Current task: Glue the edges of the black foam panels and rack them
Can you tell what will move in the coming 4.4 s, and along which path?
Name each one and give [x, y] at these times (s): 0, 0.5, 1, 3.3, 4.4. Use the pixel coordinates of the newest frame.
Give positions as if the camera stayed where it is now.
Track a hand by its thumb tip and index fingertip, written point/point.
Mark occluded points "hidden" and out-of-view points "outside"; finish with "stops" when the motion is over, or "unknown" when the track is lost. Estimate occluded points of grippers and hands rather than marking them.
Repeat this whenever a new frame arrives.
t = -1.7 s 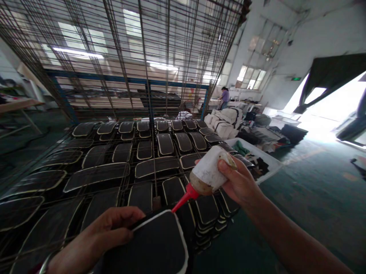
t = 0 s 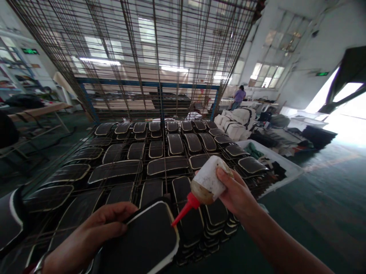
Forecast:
white glue bottle with red nozzle: [208, 183] [209, 170] [204, 178] [217, 194] hidden
black foam panel with white edging: [142, 244] [143, 226] [143, 230] [139, 202] [125, 181]
left hand: [133, 228]/[144, 221] [137, 215]/[138, 207] [139, 216]/[135, 208] [114, 211]/[106, 208] [111, 196]/[107, 189]
right hand: [218, 169]/[210, 167] [220, 161]/[214, 163] [213, 168]/[209, 168] [234, 194]/[225, 179] unknown

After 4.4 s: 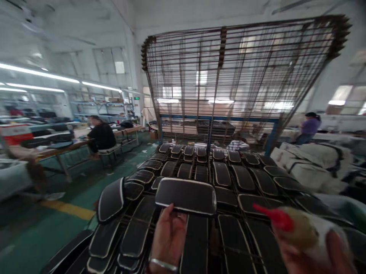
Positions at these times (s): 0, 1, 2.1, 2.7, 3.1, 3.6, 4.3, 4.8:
white glue bottle with red nozzle: hidden [244, 238] [266, 205] [266, 208] [263, 216] [256, 232] outside [254, 234]
black foam panel with white edging: [186, 196] [207, 215] hidden hidden hidden [187, 248] [183, 243] [185, 240]
left hand: [175, 205]/[174, 198] [156, 224]/[153, 246] unknown

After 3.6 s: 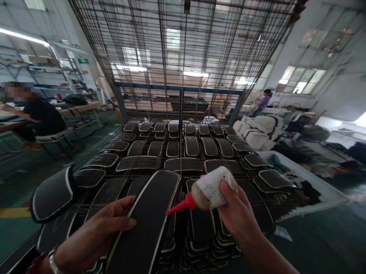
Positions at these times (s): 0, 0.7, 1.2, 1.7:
white glue bottle with red nozzle: [210, 190] [212, 224] [207, 194] [200, 170]
black foam panel with white edging: [146, 221] [144, 217] [147, 213] [156, 208]
left hand: [141, 224]/[149, 206] [140, 207]/[145, 191] [144, 204]/[147, 190] [154, 206]/[157, 192]
right hand: [223, 181]/[217, 175] [229, 227]/[217, 194] [219, 192]/[216, 175] [209, 162]/[207, 161]

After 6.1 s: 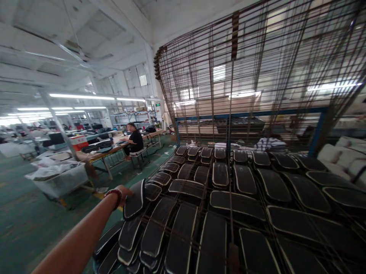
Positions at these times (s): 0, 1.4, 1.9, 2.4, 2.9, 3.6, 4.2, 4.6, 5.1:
white glue bottle with red nozzle: hidden hidden [302, 248] [296, 254] [288, 252] [294, 243] [294, 241] [303, 253] [325, 265]
black foam panel with white edging: [134, 200] [141, 196] outside outside outside outside outside outside [195, 266]
left hand: [135, 187]/[133, 189] [136, 191]/[138, 183] [167, 258]/[188, 250] [170, 267]/[192, 266] [178, 272]/[199, 263] [173, 270]/[197, 266] [174, 270]/[198, 268] [175, 261]/[196, 257] [180, 250]/[190, 231]

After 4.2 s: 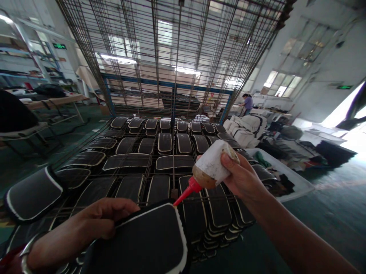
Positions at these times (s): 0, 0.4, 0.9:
white glue bottle with red nozzle: [212, 167] [215, 172] [222, 175]
black foam panel with white edging: [142, 242] [142, 235] [141, 221]
left hand: [115, 238]/[144, 220] [115, 230]/[141, 214] [121, 218]/[134, 197]
right hand: [222, 154]/[216, 154] [226, 159]/[216, 156] [234, 162]/[224, 161]

